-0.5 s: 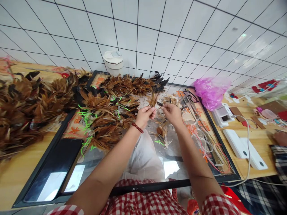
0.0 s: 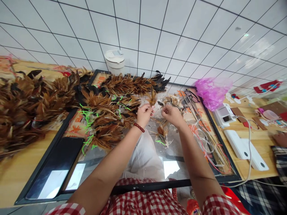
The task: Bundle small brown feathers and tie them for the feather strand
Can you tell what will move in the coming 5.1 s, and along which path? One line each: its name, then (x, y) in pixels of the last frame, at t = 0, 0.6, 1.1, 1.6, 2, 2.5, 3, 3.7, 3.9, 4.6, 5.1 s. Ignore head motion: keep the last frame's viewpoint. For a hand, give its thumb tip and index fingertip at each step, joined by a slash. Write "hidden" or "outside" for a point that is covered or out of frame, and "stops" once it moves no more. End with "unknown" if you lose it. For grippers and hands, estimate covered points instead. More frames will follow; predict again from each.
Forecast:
small brown feather bundle: (152, 99) (149, 100) (158, 103) (156, 103) (151, 100) (153, 100) (153, 101) (147, 98) (157, 101) (152, 100) (152, 99)
left hand: (155, 106)/(154, 108) (154, 105)/(153, 107) (161, 111)/(159, 113) (159, 109)/(157, 113) (156, 106)/(155, 108) (158, 108)/(157, 109) (157, 108)/(157, 110) (152, 104)/(152, 106) (157, 109)/(155, 111) (155, 106)/(154, 110) (154, 106)/(154, 110)
right hand: (163, 113)/(162, 113) (162, 111)/(161, 108) (159, 108)/(160, 109) (164, 109)/(162, 109) (167, 106)/(161, 106) (157, 107)/(155, 105) (158, 108)/(157, 108) (160, 121)/(159, 122) (164, 117)/(163, 118) (159, 118)/(156, 115) (158, 117)/(156, 118)

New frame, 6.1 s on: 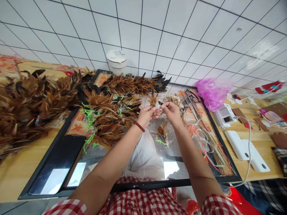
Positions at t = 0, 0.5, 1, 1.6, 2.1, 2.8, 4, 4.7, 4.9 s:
small brown feather bundle: (153, 101) (147, 99) (153, 101) (157, 103) (155, 117) (162, 114) (167, 114) (163, 110) (164, 110)
left hand: (158, 107)/(156, 110) (151, 103)/(151, 105) (157, 108)/(157, 109) (158, 110)/(158, 112) (161, 115)/(158, 119) (167, 107)/(167, 111) (173, 113)/(170, 117) (165, 107)/(164, 111) (166, 109)/(165, 113)
right hand: (161, 106)/(161, 107) (150, 119)/(151, 119) (158, 108)/(159, 109) (163, 107)/(162, 100) (165, 114)/(162, 114) (164, 112)/(162, 118) (170, 107)/(168, 110) (168, 108)/(166, 97) (166, 106)/(164, 100)

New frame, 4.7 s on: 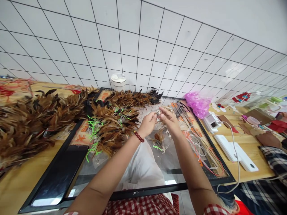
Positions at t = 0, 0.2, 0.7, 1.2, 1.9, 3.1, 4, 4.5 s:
small brown feather bundle: (157, 118) (158, 118) (159, 119) (157, 121) (154, 121) (155, 120) (155, 123) (151, 122)
left hand: (159, 116)/(158, 119) (159, 117)/(159, 120) (161, 115)/(160, 120) (162, 119)/(158, 126) (158, 114)/(158, 120) (159, 112)/(157, 119) (160, 113)/(158, 119) (157, 110)/(155, 116)
right hand: (161, 116)/(159, 107) (160, 114)/(157, 110) (159, 114)/(158, 113) (157, 117)/(156, 117) (159, 115)/(159, 116) unknown

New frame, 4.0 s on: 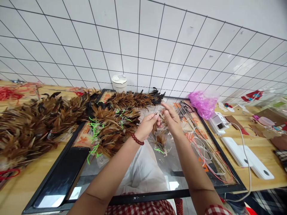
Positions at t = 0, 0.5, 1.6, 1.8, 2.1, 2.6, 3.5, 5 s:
small brown feather bundle: (156, 125) (151, 124) (146, 122) (147, 122) (146, 122) (148, 123) (157, 125) (162, 131)
neon green tie: (159, 150) (159, 150) (159, 150) (159, 150) (159, 150) (161, 139) (164, 115) (166, 124)
left hand: (161, 114)/(159, 121) (157, 111)/(156, 117) (151, 107)/(150, 112) (151, 107)/(150, 112) (151, 106)/(150, 112) (155, 108)/(153, 115) (163, 117)/(159, 123) (164, 127)/(162, 134)
right hand: (164, 112)/(159, 106) (173, 111)/(171, 106) (195, 134)/(193, 134) (189, 136)/(186, 135) (172, 148)/(169, 147) (168, 136)/(167, 138) (161, 118)/(159, 113) (164, 118)/(162, 121)

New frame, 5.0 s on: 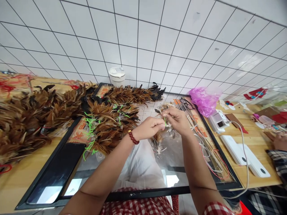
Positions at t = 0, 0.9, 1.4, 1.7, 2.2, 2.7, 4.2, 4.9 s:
small brown feather bundle: (161, 128) (156, 120) (154, 118) (156, 117) (160, 127) (159, 122) (156, 119) (151, 117)
neon green tie: (165, 122) (154, 110) (150, 109) (152, 109) (156, 111) (160, 113) (155, 114) (153, 113)
left hand: (163, 125)/(161, 132) (158, 110)/(155, 120) (153, 109)/(153, 115) (158, 111)/(157, 115) (164, 124)/(163, 128) (163, 118)/(161, 125) (152, 113)/(158, 112) (149, 105)/(148, 107)
right hand: (163, 115)/(161, 118) (159, 115)/(156, 113) (153, 115)/(153, 116) (159, 114)/(159, 117) (160, 119)/(161, 122) (162, 115)/(161, 117) (157, 114)/(155, 113) (159, 119)/(159, 120)

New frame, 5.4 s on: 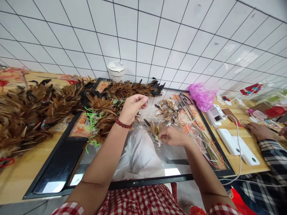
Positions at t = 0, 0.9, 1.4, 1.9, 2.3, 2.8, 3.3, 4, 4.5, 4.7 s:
small brown feather bundle: (153, 130) (148, 137) (135, 109) hidden hidden hidden hidden hidden hidden hidden
small brown feather bundle: (157, 134) (152, 138) (136, 108) hidden hidden hidden hidden hidden hidden hidden
neon green tie: (157, 137) (142, 124) (133, 117) hidden hidden hidden hidden hidden hidden hidden
left hand: (149, 99)/(148, 100) (155, 103)/(155, 104) (202, 160)/(197, 159) (163, 113)/(165, 114) (159, 110)/(157, 113) (153, 117)/(152, 119) (156, 120)/(154, 121) (156, 121)/(154, 122) stops
right hand: (165, 140)/(162, 143) (151, 144)/(155, 134) (135, 111)/(139, 111) (148, 130)/(148, 130) (175, 109)/(176, 106) (173, 99)/(172, 98) (160, 106)/(158, 104) (181, 108)/(177, 104) (183, 116)/(183, 117) (179, 117)/(181, 118)

